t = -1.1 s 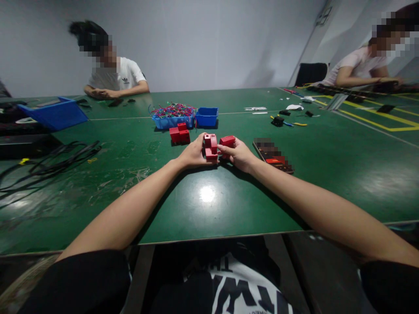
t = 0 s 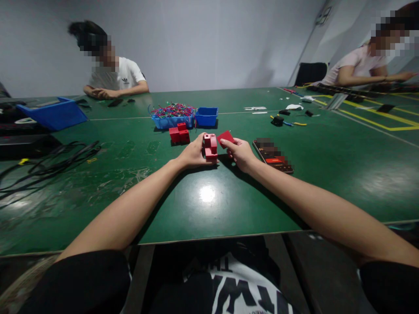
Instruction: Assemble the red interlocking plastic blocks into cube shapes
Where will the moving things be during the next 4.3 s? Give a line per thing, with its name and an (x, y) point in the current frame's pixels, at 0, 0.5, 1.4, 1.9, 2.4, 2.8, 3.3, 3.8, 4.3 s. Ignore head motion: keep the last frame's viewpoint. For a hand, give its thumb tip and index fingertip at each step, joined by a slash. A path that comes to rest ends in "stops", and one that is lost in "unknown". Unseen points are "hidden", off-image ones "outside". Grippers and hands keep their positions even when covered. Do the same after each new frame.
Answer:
red plastic block cover: (226, 140) (228, 142) (225, 140) (226, 142) (228, 145) (224, 142) (226, 145) (229, 150) (223, 150)
right hand: (219, 140)/(224, 144) (219, 145)/(225, 142) (220, 147)/(220, 141) (223, 148)/(221, 141) (228, 150)/(227, 140) (225, 147)/(225, 140) (230, 149)/(227, 143) (224, 137)/(225, 140) (220, 157)/(218, 139)

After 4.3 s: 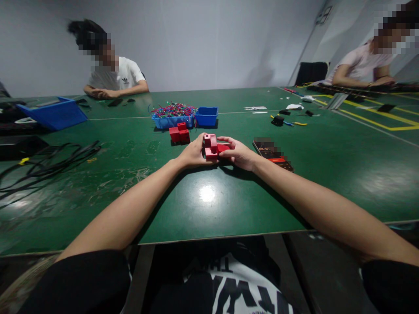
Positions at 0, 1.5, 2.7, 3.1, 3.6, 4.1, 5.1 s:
left hand: (218, 164)/(213, 137) (218, 162)/(212, 140) (217, 164)/(220, 136) (217, 164)/(218, 132) (219, 165)/(217, 132) (220, 166)/(218, 132) (215, 148)/(216, 135)
right hand: (220, 156)/(218, 139) (216, 147)/(219, 131) (209, 158)/(209, 136) (207, 162)/(214, 130) (213, 154)/(212, 131) (213, 154)/(210, 140) (212, 155)/(209, 141)

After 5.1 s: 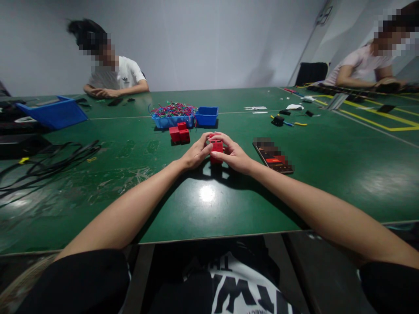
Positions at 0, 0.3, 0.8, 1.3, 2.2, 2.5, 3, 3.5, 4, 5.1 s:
left hand: (214, 149)/(216, 135) (219, 145)/(218, 136) (220, 147)/(217, 138) (220, 147)/(218, 139) (221, 148)/(217, 139) (220, 148)/(217, 139) (222, 149)/(217, 138) (222, 149)/(217, 139) (216, 140)/(215, 141) (218, 144)/(214, 139)
right hand: (212, 155)/(209, 141) (213, 155)/(209, 141) (213, 156)/(209, 142) (213, 157)/(209, 143) (213, 157)/(209, 143) (213, 157)/(209, 142) (214, 158)/(209, 142) (213, 160)/(209, 144) (212, 171)/(208, 135) (212, 167)/(211, 141)

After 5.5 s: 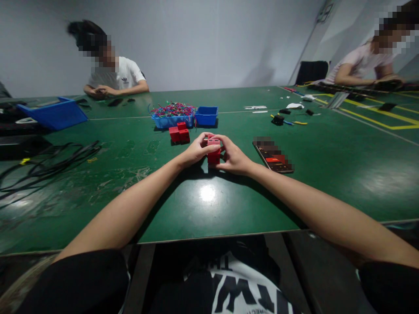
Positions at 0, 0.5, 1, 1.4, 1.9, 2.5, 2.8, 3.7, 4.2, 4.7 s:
red plastic block base: (213, 153) (215, 153) (215, 152) (213, 151) (222, 142) (224, 139) (229, 135) (245, 130) stops
red plastic block cover: (214, 147) (215, 147) (215, 147) (213, 145) (223, 136) (226, 131) (231, 129) (246, 124) stops
left hand: (219, 147)/(215, 138) (220, 147)/(216, 136) (219, 144)/(216, 137) (216, 142)/(216, 138) (215, 150)/(217, 144) (215, 157)/(217, 150) (215, 156)/(217, 151) (215, 156)/(216, 150) (215, 156)/(216, 150) (211, 152)/(212, 146)
right hand: (211, 167)/(210, 139) (212, 167)/(210, 138) (211, 165)/(211, 137) (210, 164)/(213, 138) (219, 149)/(221, 130) (219, 155)/(217, 150) (219, 153)/(219, 146) (230, 147)/(232, 143) (227, 151)/(224, 147) (220, 160)/(212, 153)

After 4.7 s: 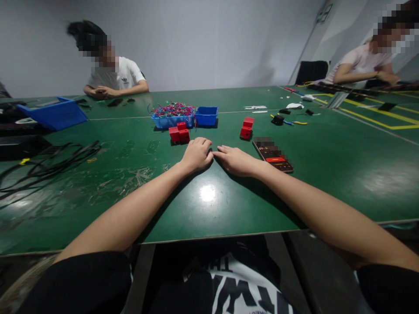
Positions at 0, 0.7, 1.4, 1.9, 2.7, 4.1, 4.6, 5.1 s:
red plastic block base: (183, 133) (184, 130) (191, 136) (212, 145) (214, 147) (217, 148) stops
left hand: (211, 153)/(212, 147) (197, 142)/(193, 130) (203, 147)/(200, 136) (218, 157)/(219, 148) (219, 161)/(210, 155) (216, 146)/(211, 156) (217, 153)/(217, 154) (218, 153)/(217, 154)
right hand: (220, 161)/(212, 154) (222, 161)/(214, 154) (221, 161)/(213, 154) (219, 159)/(216, 155) (225, 156)/(216, 154) (215, 151)/(221, 154) (218, 147)/(220, 153) (217, 146)/(217, 154)

